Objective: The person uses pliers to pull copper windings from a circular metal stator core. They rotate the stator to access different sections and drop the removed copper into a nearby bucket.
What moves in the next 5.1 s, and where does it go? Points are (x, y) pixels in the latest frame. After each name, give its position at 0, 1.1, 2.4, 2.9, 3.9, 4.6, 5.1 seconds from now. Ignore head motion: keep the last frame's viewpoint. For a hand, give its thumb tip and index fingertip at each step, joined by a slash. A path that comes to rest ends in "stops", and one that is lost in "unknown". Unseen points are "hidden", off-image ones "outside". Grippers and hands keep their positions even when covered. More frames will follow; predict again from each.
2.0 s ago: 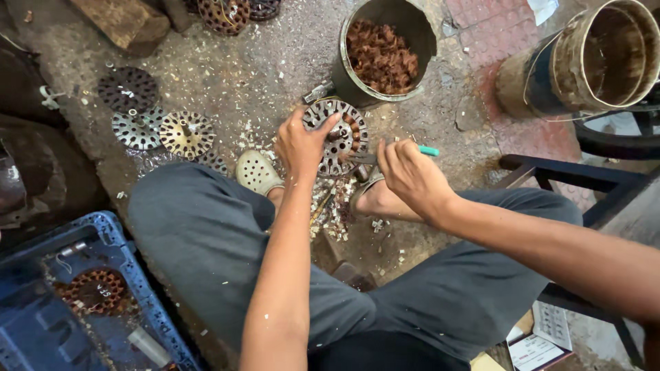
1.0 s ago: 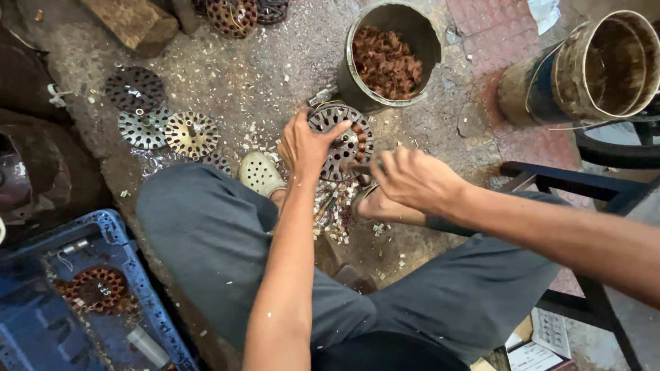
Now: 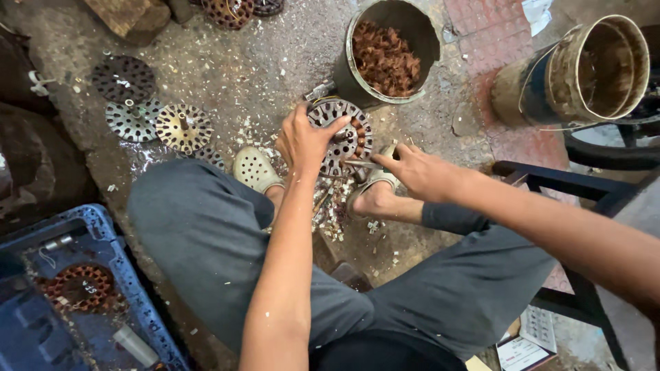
round metal stator core with shaft and copper windings: (337, 137) (336, 137) (331, 134) (339, 143) (364, 126) (353, 117) (346, 121)
needle-nose pliers with green handles: (377, 166) (399, 134) (353, 195) (383, 213) (390, 223) (402, 211) (394, 206)
left hand: (349, 120)/(306, 107) (350, 119)/(310, 107) (342, 118)/(304, 103) (348, 136)/(337, 129) (306, 97)/(348, 97) (278, 86)/(309, 92) (274, 88)/(304, 91)
right hand: (401, 184)/(372, 153) (396, 155)/(382, 129) (349, 218)/(347, 208) (378, 231)/(367, 218) (377, 241)/(402, 192) (400, 235)/(411, 191) (396, 232)/(416, 185)

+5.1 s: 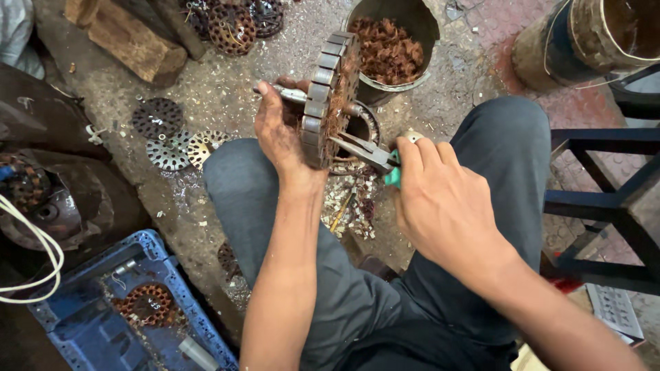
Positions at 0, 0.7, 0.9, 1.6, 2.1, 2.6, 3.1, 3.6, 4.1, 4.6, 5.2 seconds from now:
round metal stator core with shaft and copper windings: (330, 100) (322, 91) (313, 90) (363, 130) (356, 165) (343, 152) (349, 185) (356, 187) (351, 180) (359, 174) (360, 171)
needle-nose pliers with green handles: (388, 164) (388, 132) (380, 118) (444, 160) (432, 179) (426, 103) (432, 227) (445, 227) (456, 226) (457, 221) (425, 207)
left hand: (258, 86)/(287, 83) (261, 82)/(288, 81) (259, 86)/(299, 77) (296, 90)/(308, 103) (284, 104)/(290, 150) (293, 114)/(293, 142) (284, 116)/(293, 163) (281, 109)/(292, 162) (274, 106)/(289, 157) (288, 106)/(298, 156) (288, 100)/(298, 148)
right hand: (397, 189)/(403, 139) (408, 163)/(390, 126) (413, 135)/(394, 105) (473, 184)/(451, 171) (444, 211)/(433, 196) (454, 88)/(463, 84) (431, 248)/(401, 222) (472, 240)/(447, 206) (479, 247)/(484, 223) (462, 246)/(479, 229) (435, 256)/(431, 242)

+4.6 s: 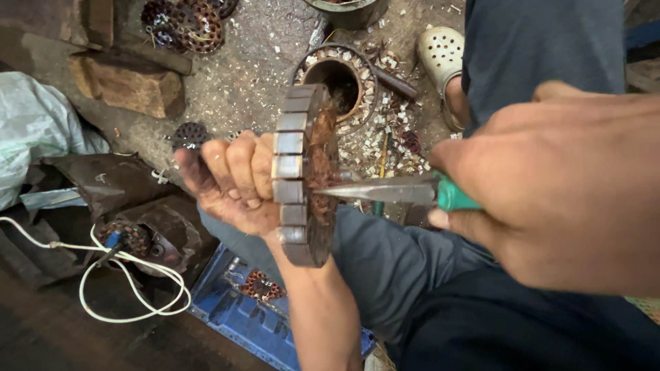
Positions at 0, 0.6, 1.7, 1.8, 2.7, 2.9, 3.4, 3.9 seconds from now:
round metal stator core with shaft and copper windings: (305, 175) (315, 162) (284, 116) (288, 126) (291, 190) (294, 194) (296, 216) (294, 228)
needle-nose pliers with green handles: (434, 192) (406, 172) (350, 136) (355, 158) (381, 237) (373, 237) (400, 245) (430, 223)
left hand: (176, 157)/(226, 193) (197, 130)/(236, 172) (195, 99)/(217, 136) (191, 111)/(215, 143) (181, 171)/(221, 197) (184, 174)/(223, 201) (161, 205)/(213, 224) (162, 238)/(208, 248)
right hand: (444, 227)/(470, 190) (433, 227)/(428, 208) (335, 135)/(371, 162) (341, 143)/(375, 183) (417, 267)/(357, 201) (406, 266)/(348, 203) (418, 277)/(385, 217) (458, 267)/(453, 212)

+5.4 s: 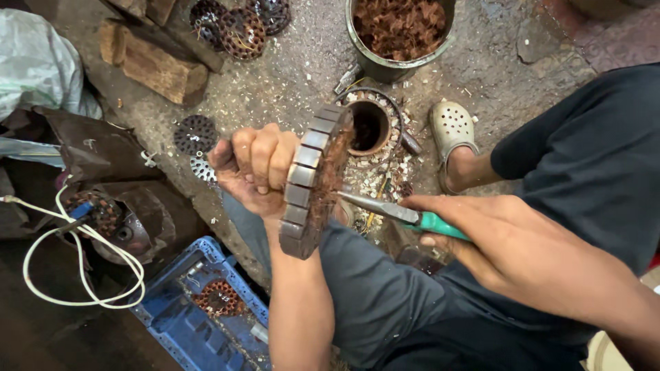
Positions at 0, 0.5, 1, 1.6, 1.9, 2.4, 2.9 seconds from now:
round metal stator core with shaft and copper windings: (317, 180) (324, 181) (324, 182) (323, 183) (322, 180) (333, 181) (320, 167)
needle-nose pliers with green handles: (418, 220) (420, 226) (430, 225) (438, 228) (419, 227) (432, 212) (416, 239)
left hand: (215, 142)/(244, 175) (221, 140)/(248, 174) (222, 144)/(247, 180) (238, 130)/(257, 168) (242, 130)/(258, 162) (261, 123)/(269, 160) (242, 119)/(256, 161)
right hand: (435, 245)/(413, 195) (439, 253)/(418, 207) (441, 255)/(457, 223) (427, 232)/(478, 287) (463, 276)/(439, 200) (468, 239)/(447, 172) (435, 223)/(419, 287)

